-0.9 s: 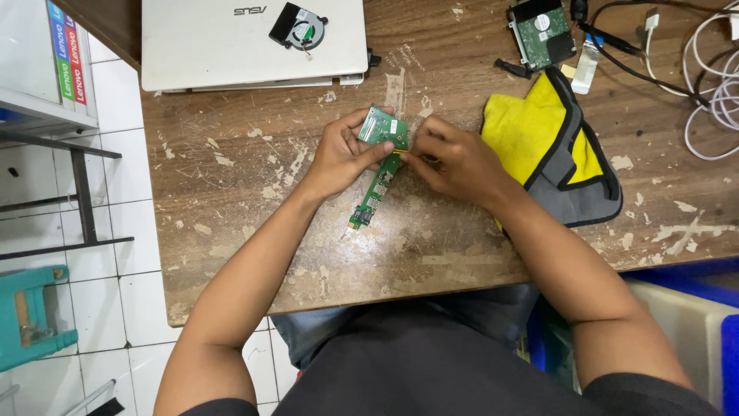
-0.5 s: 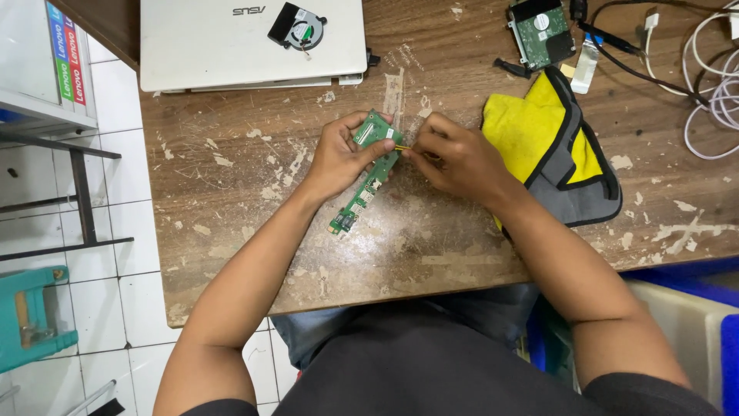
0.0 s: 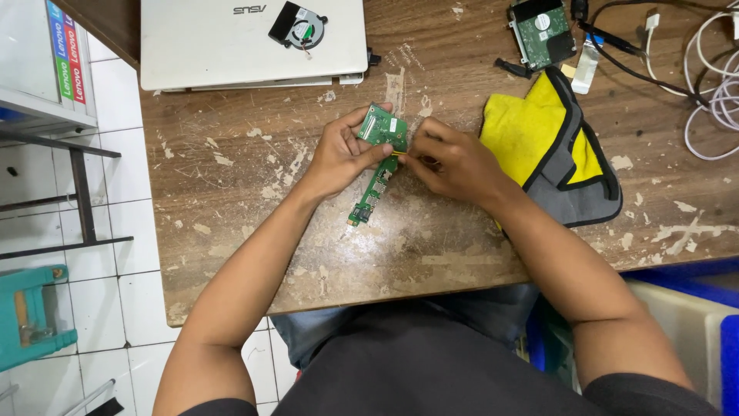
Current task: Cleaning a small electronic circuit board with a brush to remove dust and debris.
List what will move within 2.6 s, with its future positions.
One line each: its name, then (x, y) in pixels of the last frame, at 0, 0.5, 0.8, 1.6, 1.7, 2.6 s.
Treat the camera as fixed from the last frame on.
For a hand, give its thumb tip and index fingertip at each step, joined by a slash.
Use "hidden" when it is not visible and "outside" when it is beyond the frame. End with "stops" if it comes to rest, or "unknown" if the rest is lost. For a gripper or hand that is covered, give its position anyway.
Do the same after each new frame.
small yellow-handled brush: (400, 154) (401, 149) (402, 149) (408, 138) (409, 137) (395, 157)
left hand: (392, 153)/(388, 110) (394, 149)/(377, 102) (390, 147)/(369, 99) (387, 141)/(378, 102) (385, 142)/(379, 104) (381, 136)/(365, 104)
right hand: (408, 159)/(416, 162) (410, 157)/(420, 159) (410, 155)/(420, 158) (418, 143)/(430, 147) (419, 142)/(430, 147) (402, 163)/(414, 160)

